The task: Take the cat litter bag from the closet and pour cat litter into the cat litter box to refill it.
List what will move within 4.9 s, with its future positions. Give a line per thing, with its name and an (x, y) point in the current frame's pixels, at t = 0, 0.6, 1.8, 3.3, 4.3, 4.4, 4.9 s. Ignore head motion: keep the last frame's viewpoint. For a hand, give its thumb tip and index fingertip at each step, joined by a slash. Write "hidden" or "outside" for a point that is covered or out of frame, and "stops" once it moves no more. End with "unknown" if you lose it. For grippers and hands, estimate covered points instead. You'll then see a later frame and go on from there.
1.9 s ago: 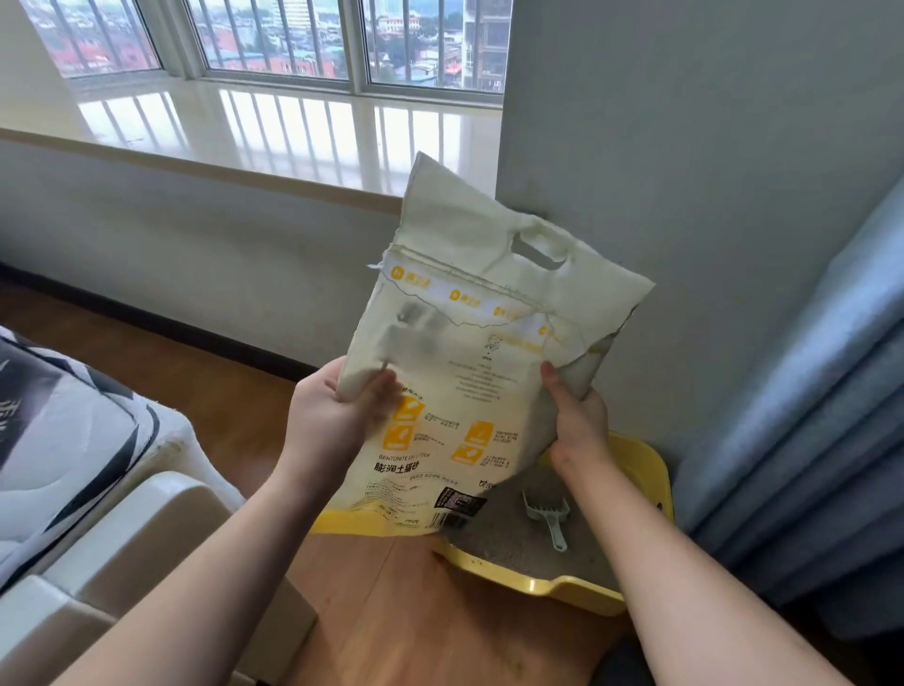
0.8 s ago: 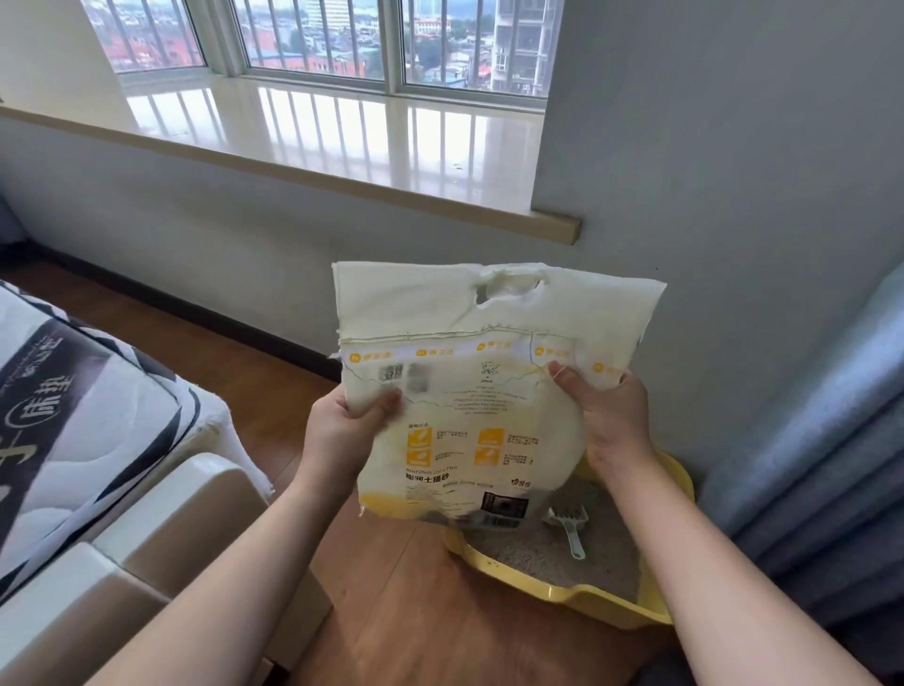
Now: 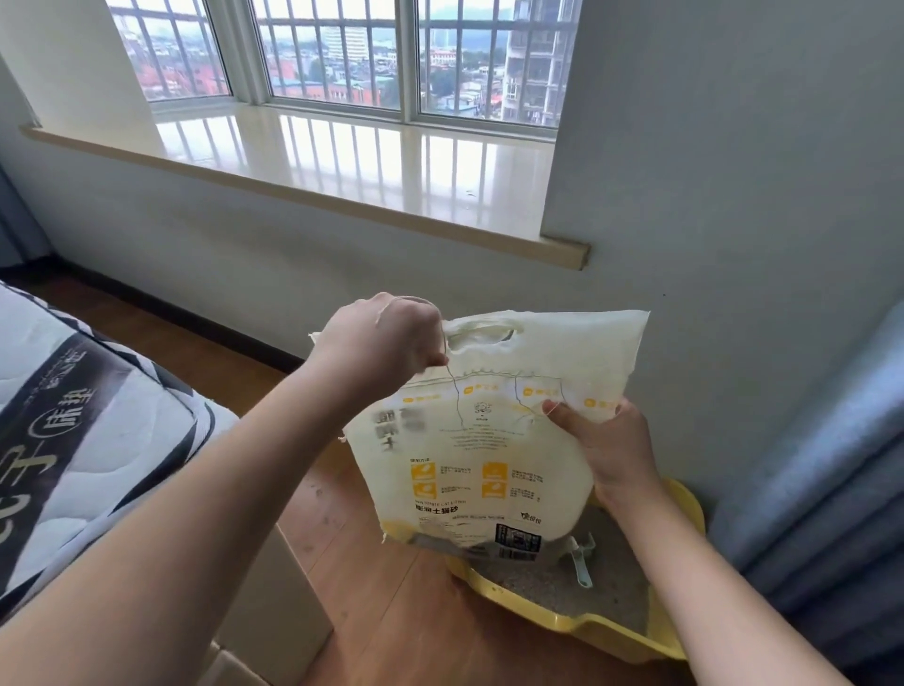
white and yellow cat litter bag: (480, 429) (534, 431) hidden hidden hidden hidden hidden
left hand: (441, 350)/(431, 351) (498, 338)/(491, 355) unknown
right hand: (546, 404)/(558, 388) (592, 436)/(615, 419) unknown

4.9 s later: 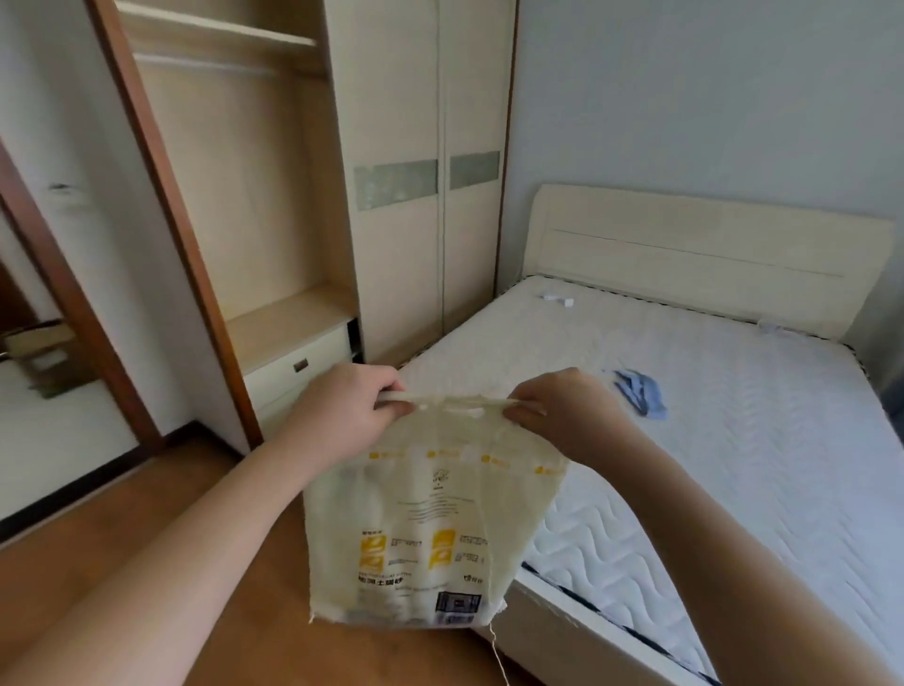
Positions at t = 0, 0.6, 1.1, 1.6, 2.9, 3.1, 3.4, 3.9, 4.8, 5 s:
white and yellow cat litter bag: (427, 512) (300, 475) (261, 457) (251, 434) (295, 372) (310, 370) (318, 359) (339, 344) (339, 341) (331, 339)
left hand: (415, 402)/(406, 405) (268, 325)/(262, 330) (200, 301)/(199, 306) (159, 306)/(149, 303) (233, 241)/(228, 245) (234, 240)/(233, 243) (235, 247)/(233, 245) (252, 243)/(253, 236) (295, 243)/(296, 242) (295, 243)/(295, 241)
right hand: (504, 399)/(505, 402) (350, 313)/(358, 321) (278, 293)/(283, 298) (225, 286)/(230, 288) (273, 246)/(275, 246) (273, 246)/(274, 245) (273, 245)/(274, 243) (291, 236)/(291, 234) (324, 248)/(324, 243) (325, 253)/(321, 243)

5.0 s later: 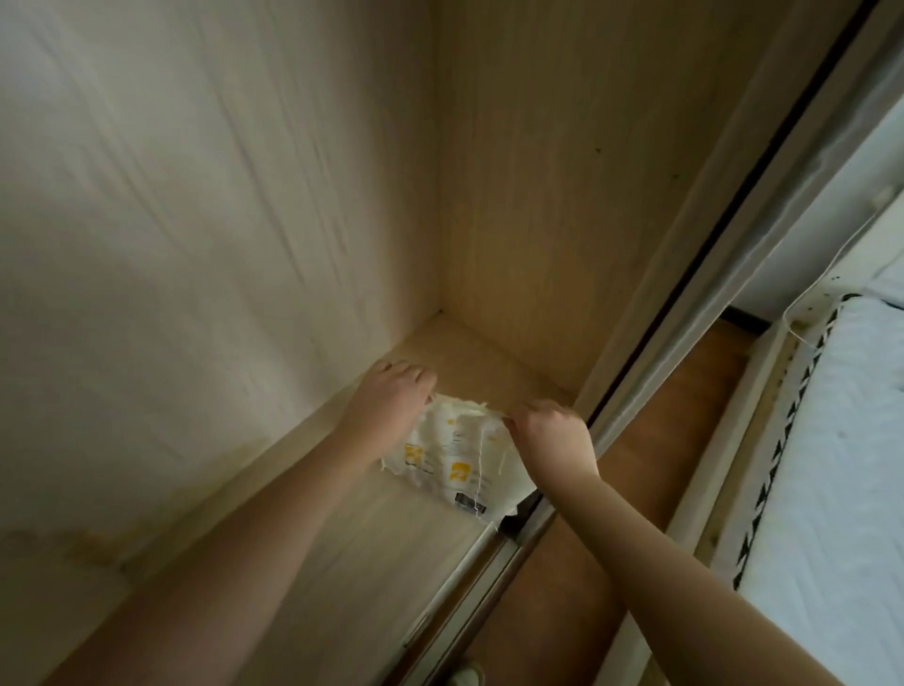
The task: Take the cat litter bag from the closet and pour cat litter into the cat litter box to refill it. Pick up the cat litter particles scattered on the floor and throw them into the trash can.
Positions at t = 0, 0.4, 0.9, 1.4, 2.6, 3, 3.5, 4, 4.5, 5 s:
white and yellow cat litter bag: (452, 453) (422, 438) (425, 430) (433, 429) (407, 398) (407, 398) (407, 398) hidden hidden hidden
left hand: (418, 401)/(420, 402) (375, 361)/(378, 363) (384, 363)/(386, 355) (412, 382)/(404, 353) (514, 449)/(507, 411) (719, 599)/(708, 524) outside unknown
right hand: (529, 467)/(527, 452) (482, 419)/(460, 407) (474, 409)/(464, 405) (447, 393)/(459, 371) (543, 472)/(557, 448) (741, 634)/(753, 595) outside unknown

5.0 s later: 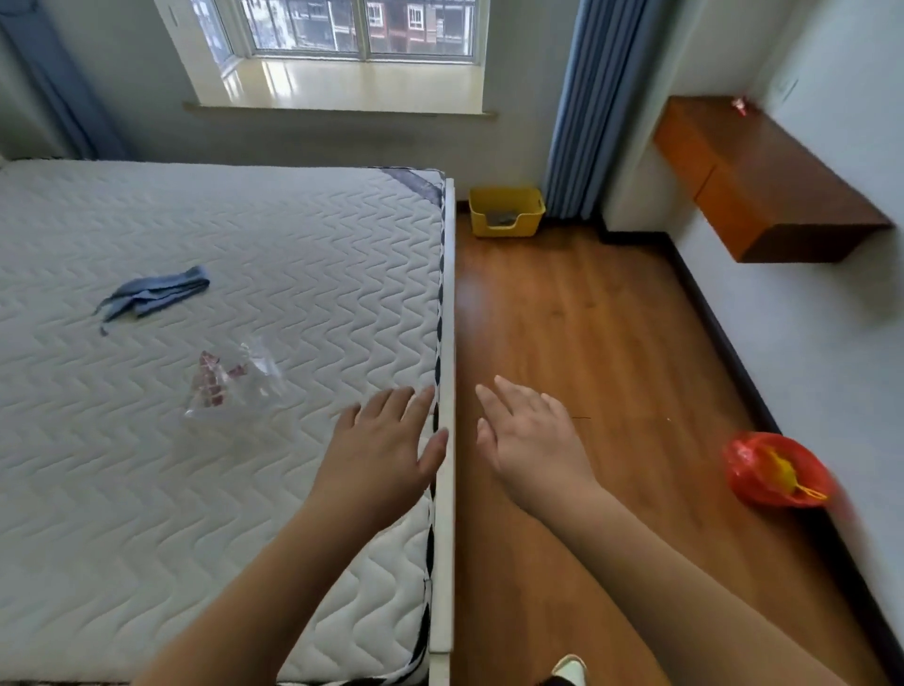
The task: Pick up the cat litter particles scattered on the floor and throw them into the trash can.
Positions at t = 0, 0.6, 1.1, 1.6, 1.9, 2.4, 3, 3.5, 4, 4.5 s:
left hand: (446, 429)/(432, 383) (726, 374)/(683, 330) (713, 294)/(679, 269) (643, 185)/(623, 174) (641, 160)/(629, 148) (636, 103)/(623, 100) (587, 71)/(580, 70) (598, 79)/(592, 76) (603, 70)/(597, 64) (588, 94)/(584, 88)
right hand: (483, 418)/(478, 383) (728, 378)/(711, 348) (732, 304)/(715, 285) (661, 184)/(643, 180) (666, 152)/(649, 153) (654, 104)/(638, 111) (601, 86)/(599, 84) (614, 86)/(610, 91) (618, 81)/(616, 76) (592, 107)/(595, 102)

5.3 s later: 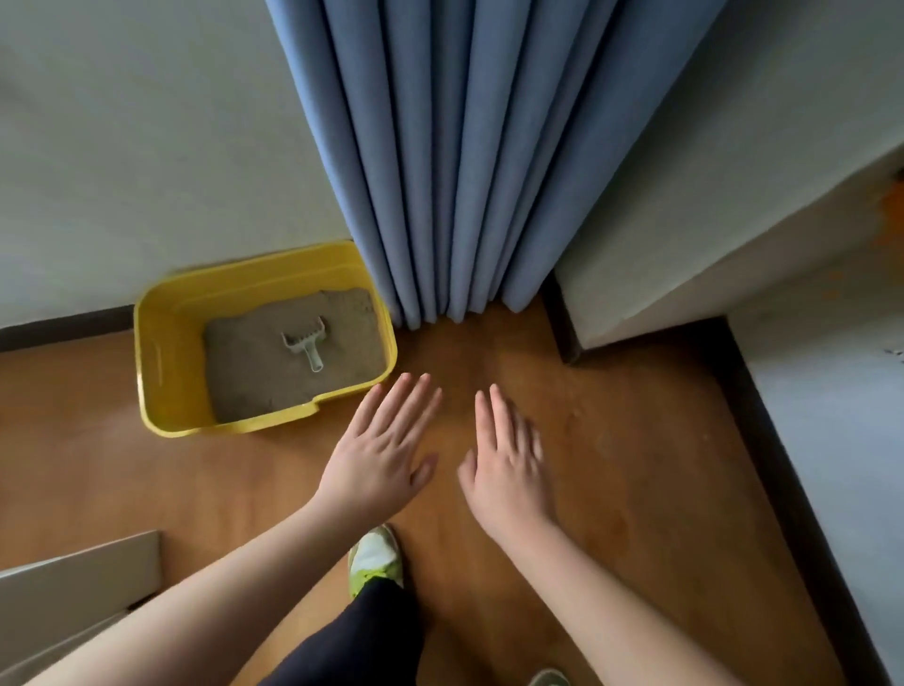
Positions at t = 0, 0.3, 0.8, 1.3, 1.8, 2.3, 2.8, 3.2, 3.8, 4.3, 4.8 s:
left hand: (437, 455)/(433, 392) (436, 454)/(437, 406) (427, 457)/(422, 418) (444, 451)/(438, 412) (437, 450)/(428, 415) (422, 449)/(414, 415) (419, 445)/(411, 413) (418, 442)/(411, 412) (414, 441)/(409, 411) (392, 412)/(411, 421) (376, 421)/(404, 424)
right hand: (467, 464)/(481, 403) (456, 453)/(463, 406) (463, 445)/(475, 411) (494, 427)/(513, 401) (487, 425)/(506, 401) (462, 403)/(467, 379) (460, 406)/(462, 378) (465, 399)/(465, 382) (470, 397)/(469, 392) (424, 407)/(424, 406) (396, 414)/(392, 415)

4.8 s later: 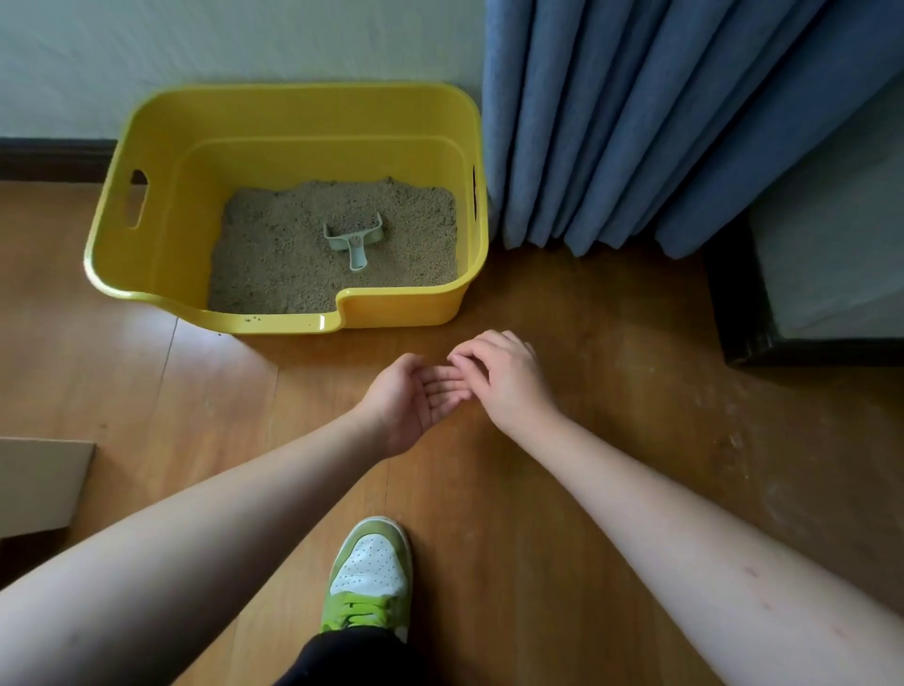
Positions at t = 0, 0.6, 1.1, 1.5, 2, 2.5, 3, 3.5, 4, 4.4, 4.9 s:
small bunch of cat litter particles: hidden (407, 380) (399, 384) (413, 390) (384, 409) (297, 444) (283, 425) (249, 442) (261, 420) (227, 454) (237, 470)
left hand: (425, 364)/(467, 379) (400, 352)/(446, 365) (392, 357)/(436, 368) (404, 365)/(446, 377) (373, 386)/(413, 390) (290, 412)/(316, 420) (277, 396)/(308, 399) (235, 416)/(276, 413) (244, 390)/(278, 387) (206, 426)/(249, 416) (217, 444)/(264, 436)
right hand: (460, 357)/(452, 359) (495, 347)/(496, 335) (497, 333)/(493, 337) (448, 353)/(448, 356) (425, 367)/(423, 369) (392, 362)/(392, 356) (373, 349)/(377, 337) (368, 342)/(370, 343) (268, 385)/(267, 386) (273, 378)/(266, 381) (377, 430)/(375, 429)

